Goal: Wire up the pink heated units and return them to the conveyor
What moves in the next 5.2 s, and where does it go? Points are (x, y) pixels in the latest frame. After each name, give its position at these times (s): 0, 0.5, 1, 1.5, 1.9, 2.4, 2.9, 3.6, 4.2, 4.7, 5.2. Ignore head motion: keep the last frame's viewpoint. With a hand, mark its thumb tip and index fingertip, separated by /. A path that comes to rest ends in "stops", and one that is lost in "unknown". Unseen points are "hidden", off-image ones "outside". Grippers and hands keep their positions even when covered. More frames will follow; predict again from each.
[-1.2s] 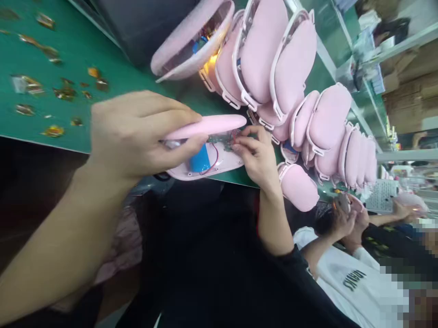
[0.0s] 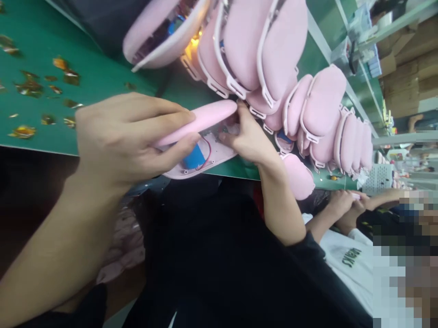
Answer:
pink oval heating unit: (198, 137) (211, 142) (243, 157) (264, 167) (262, 161) (265, 159) stops
pink oval heating unit: (298, 176) (298, 176) (298, 176) (305, 179) (304, 180) (309, 176) stops
pink oval heating unit: (283, 47) (283, 47) (283, 47) (283, 47) (283, 47) (283, 47) (283, 47) (289, 56) (186, 123) (176, 118) (155, 111)
left hand: (187, 131)/(190, 119) (213, 149)/(198, 114) unknown
right hand: (219, 134)/(220, 111) (230, 147)/(240, 115) (253, 204)/(253, 192) (308, 188)/(311, 167) (302, 188)/(316, 169) (290, 200)/(322, 196) (252, 194)/(252, 190) (269, 179)/(266, 177) (220, 155)/(217, 134) (230, 136)/(224, 111) (199, 113)/(189, 113)

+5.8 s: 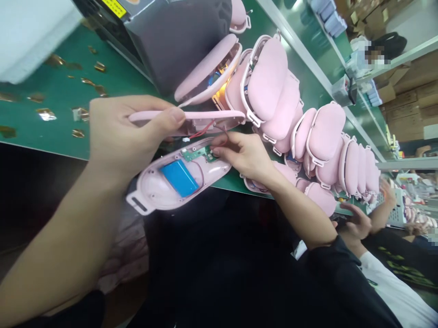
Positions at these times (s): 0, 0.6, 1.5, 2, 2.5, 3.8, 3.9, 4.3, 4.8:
pink oval heating unit: (183, 155) (182, 161) (177, 153) (177, 150) (187, 149) (189, 150) stops
left hand: (184, 108)/(182, 115) (182, 148)/(173, 130) (180, 135)/(157, 108) (183, 132)/(157, 108) (194, 152)/(183, 124) (193, 152)/(180, 126) (193, 152)/(179, 126) (193, 151)/(179, 129) (195, 153)/(181, 131)
right hand: (216, 146)/(211, 145) (211, 149)/(203, 151) (214, 150)/(206, 153) (217, 149)/(209, 148) (189, 159)/(190, 162) (217, 171)/(219, 167) (219, 171)/(217, 165) (214, 158)/(216, 164) (223, 148)/(217, 148)

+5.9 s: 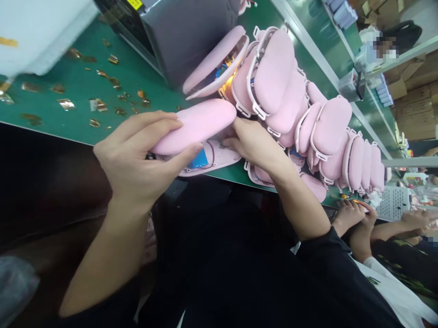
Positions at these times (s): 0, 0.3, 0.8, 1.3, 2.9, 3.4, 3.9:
pink oval heating unit: (267, 175) (267, 175) (271, 171) hidden (270, 177) (310, 207) (322, 203)
pink oval heating unit: (196, 137) (212, 150) (220, 155) (288, 178) (287, 165) (325, 200) (337, 201)
pink oval heating unit: hidden hidden (314, 103) (314, 103) hidden hidden (277, 194)
left hand: (196, 146)/(181, 126) (202, 169)/(202, 153) (215, 171)/(226, 144) (267, 183)/(304, 175) unknown
right hand: (225, 141)/(221, 130) (251, 153)/(253, 151) (256, 197)/(272, 158) (289, 209)/(300, 196) (285, 192)/(299, 180) (332, 216)/(338, 213) (304, 205)/(312, 195)

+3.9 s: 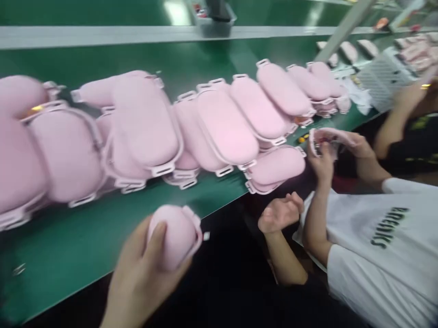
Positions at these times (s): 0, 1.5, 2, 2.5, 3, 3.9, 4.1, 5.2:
pink oval heating unit: (174, 236) (118, 234) (102, 244) (94, 247) (88, 251) (88, 252) (93, 249) (122, 232)
left hand: (189, 249)/(168, 221) (71, 260)/(84, 224) (67, 260)/(80, 224) (68, 260)/(81, 224) (66, 261)/(80, 225) (72, 262)/(75, 227) stops
right hand: (228, 211)/(227, 192) (139, 213)/(140, 217) (124, 238)/(123, 232) (107, 240)/(126, 238) (66, 272)/(96, 262) (93, 257)/(120, 249) (85, 250)/(115, 237) (145, 207)/(152, 206)

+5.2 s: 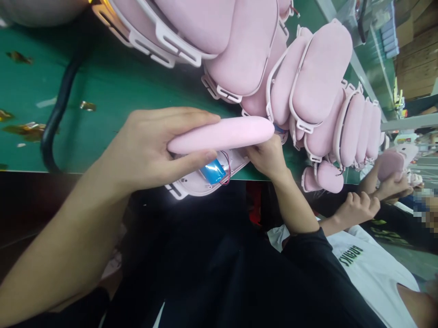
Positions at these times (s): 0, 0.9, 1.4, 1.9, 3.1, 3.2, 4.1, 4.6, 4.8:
pink oval heating unit: (218, 149) (210, 142) (217, 143) (215, 138) (223, 140) (221, 140) (215, 144) (244, 148) (237, 142)
left hand: (218, 155)/(221, 119) (209, 139)/(205, 119) (199, 134)/(202, 114) (209, 138)/(210, 116) (213, 150)/(216, 128) (213, 150)/(215, 129) unknown
right hand: (240, 140)/(235, 142) (241, 138)/(238, 142) (241, 153)/(235, 147) (217, 157)/(219, 159) (238, 142)/(242, 153) (239, 142)/(242, 154) (237, 148)/(235, 150) (304, 89)/(293, 113) (293, 122)/(273, 127)

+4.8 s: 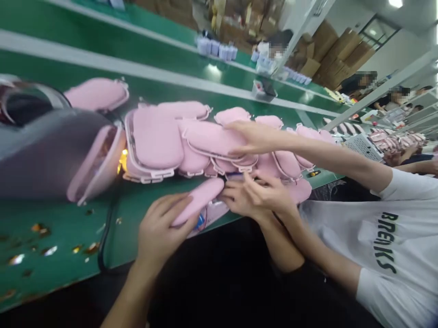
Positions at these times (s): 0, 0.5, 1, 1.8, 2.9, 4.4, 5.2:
pink oval heating unit: (200, 204) (201, 205) (202, 205) (200, 208) (196, 224) hidden (305, 184)
pink oval heating unit: (181, 110) (181, 110) (181, 110) (181, 110) (181, 110) (258, 128) (257, 161)
pink oval heating unit: (233, 116) (233, 116) (233, 116) (233, 116) (233, 116) (280, 127) (285, 157)
left hand: (193, 212)/(195, 203) (192, 212)/(193, 201) (193, 211)/(191, 202) (192, 214)/(191, 205) (196, 235)/(205, 216) (257, 130)/(263, 117) (249, 141)/(279, 150)
right hand: (223, 180)/(222, 183) (214, 200)/(212, 201) (215, 201)/(215, 203) (217, 202)/(217, 202) (213, 237)/(201, 209) (291, 130)/(281, 120) (289, 142)/(301, 131)

